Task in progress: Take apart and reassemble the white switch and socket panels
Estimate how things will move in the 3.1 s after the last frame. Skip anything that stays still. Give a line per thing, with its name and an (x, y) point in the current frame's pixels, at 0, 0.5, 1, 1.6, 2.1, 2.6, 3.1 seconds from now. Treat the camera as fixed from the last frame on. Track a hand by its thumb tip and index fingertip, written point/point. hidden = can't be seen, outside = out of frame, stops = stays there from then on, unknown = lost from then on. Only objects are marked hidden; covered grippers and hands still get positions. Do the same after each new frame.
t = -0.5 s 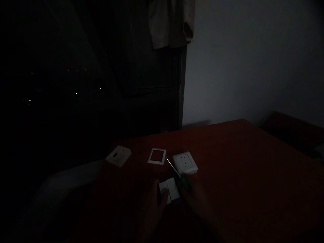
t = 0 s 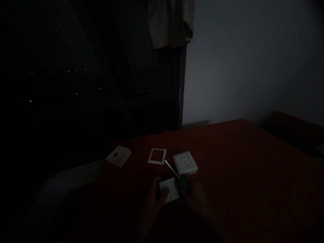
white switch frame: (157, 156) (157, 156) (157, 156) (158, 156) (158, 157) (170, 186) (173, 191)
left hand: (165, 189)/(161, 179) (166, 190)/(162, 180) (162, 187)/(162, 181) (157, 165)/(162, 151) (161, 165)/(161, 148) (171, 199)/(169, 172) (175, 206)/(172, 177)

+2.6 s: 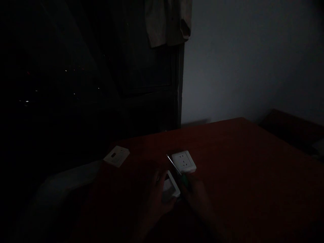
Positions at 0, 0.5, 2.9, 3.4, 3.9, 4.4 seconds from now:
green-handled screwdriver: (182, 175) (182, 177) (191, 170) (195, 160) (195, 169) (207, 200)
switch base with white rocker: (170, 192) (171, 192) hidden (109, 177) stops
white switch frame: (169, 186) (172, 190) hidden (109, 177) stops
white socket panel: (184, 162) (184, 162) (184, 162) (182, 163) (175, 170) (175, 172)
white socket frame: (184, 162) (184, 162) (184, 162) (182, 163) (175, 170) (175, 172)
left hand: (170, 198)/(167, 171) (174, 206)/(171, 176) unknown
right hand: (182, 182)/(178, 182) (181, 182)/(178, 183) (189, 177)/(187, 179) (192, 164)/(192, 167) (192, 175)/(191, 172) (217, 215)/(210, 199)

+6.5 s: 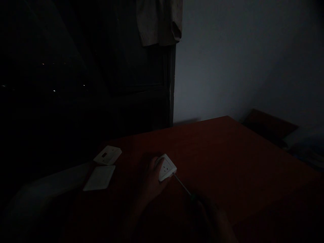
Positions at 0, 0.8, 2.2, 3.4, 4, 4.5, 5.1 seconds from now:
green-handled screwdriver: (192, 196) (193, 195) (194, 197) (179, 170) (196, 166) (193, 161) (187, 160)
white socket panel: (166, 168) (166, 168) (167, 171) (167, 176) (169, 177) stops
white socket frame: (166, 168) (166, 168) (166, 166) (146, 156) stops
left hand: (167, 177)/(165, 159) (166, 177)/(165, 159) (167, 175)/(165, 158) (152, 167)/(157, 155) (170, 189)/(166, 165) (171, 191)/(167, 167) (173, 191)/(169, 167)
right hand: (199, 203)/(192, 192) (201, 213)/(194, 192) (197, 200)/(191, 192) (179, 174)/(175, 172) (208, 177)/(202, 166) (195, 158)/(197, 146) (185, 157)/(188, 149)

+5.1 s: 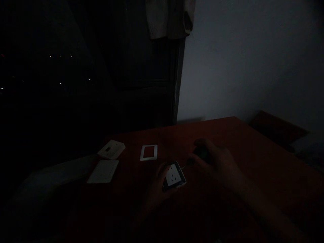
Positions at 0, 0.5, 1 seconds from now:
green-handled screwdriver: (193, 159) (185, 154) (185, 154)
right hand: (191, 155)/(195, 148) (188, 153)/(181, 143) (186, 154)/(178, 142)

